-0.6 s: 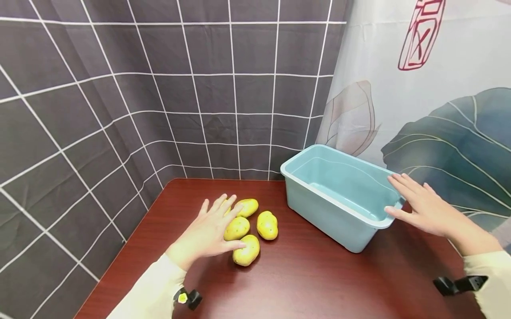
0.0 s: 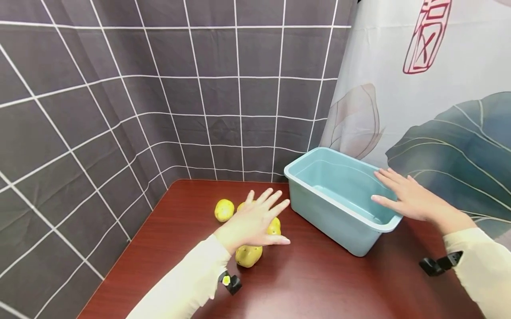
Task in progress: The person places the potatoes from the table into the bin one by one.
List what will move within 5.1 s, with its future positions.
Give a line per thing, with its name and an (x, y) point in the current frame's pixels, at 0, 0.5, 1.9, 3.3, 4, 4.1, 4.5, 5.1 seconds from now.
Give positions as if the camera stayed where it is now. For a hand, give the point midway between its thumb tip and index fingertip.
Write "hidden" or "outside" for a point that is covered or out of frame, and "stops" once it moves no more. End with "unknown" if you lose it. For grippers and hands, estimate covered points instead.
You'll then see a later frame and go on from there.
light blue plastic bin: (346, 199) (346, 199) (342, 201) (334, 211) (333, 213) (332, 213) (327, 215) (323, 218)
right hand: (381, 187) (376, 178) (374, 177) (359, 199) (333, 218) (329, 220) (317, 224) (349, 179)

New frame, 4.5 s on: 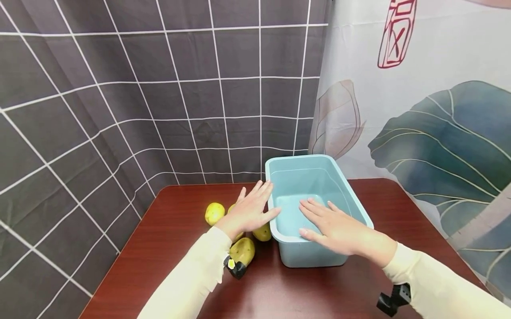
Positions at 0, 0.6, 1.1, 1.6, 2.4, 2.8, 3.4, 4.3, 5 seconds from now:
right hand: (305, 220) (333, 173) (325, 167) (313, 168) stops

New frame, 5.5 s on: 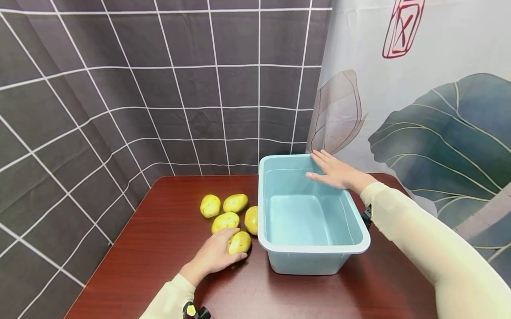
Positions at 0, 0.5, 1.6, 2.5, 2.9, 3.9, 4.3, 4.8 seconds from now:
yellow potato: (238, 245) (236, 241) (233, 218) (261, 198) (279, 198) (301, 203) (309, 204) (318, 204)
left hand: (245, 242) (243, 239) (242, 216) (269, 199) (289, 198) (310, 202) (318, 204) (327, 204)

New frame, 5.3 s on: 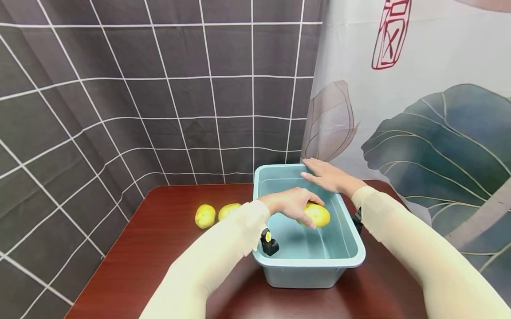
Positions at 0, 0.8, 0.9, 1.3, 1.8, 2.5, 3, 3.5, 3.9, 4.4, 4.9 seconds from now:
yellow potato: (315, 215) (309, 236) (309, 237) (306, 239) (304, 240) (290, 243) stops
left hand: (324, 217) (319, 238) (318, 240) (314, 245) (312, 245) (313, 240) (317, 230) (319, 226) (323, 217) (309, 201) (270, 189)

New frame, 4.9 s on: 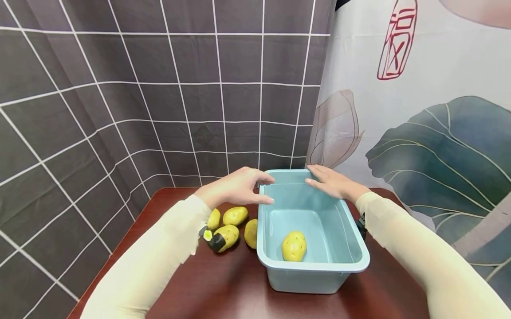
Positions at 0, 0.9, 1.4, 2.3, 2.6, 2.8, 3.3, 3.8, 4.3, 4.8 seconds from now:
left hand: (277, 192) (232, 210) (226, 226) (231, 236) (230, 236) (228, 238) (224, 240) (231, 239) stops

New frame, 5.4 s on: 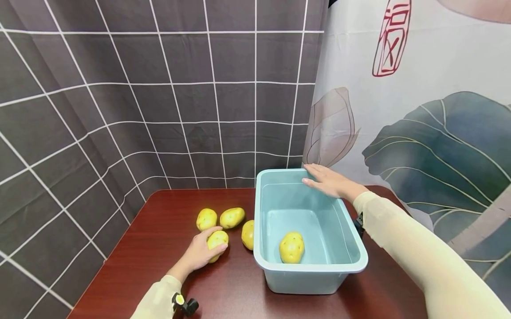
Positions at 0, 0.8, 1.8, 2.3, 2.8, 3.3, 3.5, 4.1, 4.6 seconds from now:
yellow potato: (216, 244) (219, 234) (230, 215) (252, 207) (278, 206) (302, 206) (312, 207) (320, 216) (316, 223)
left hand: (227, 238) (231, 229) (244, 213) (267, 207) (293, 207) (319, 207) (328, 208) (336, 218) (331, 228)

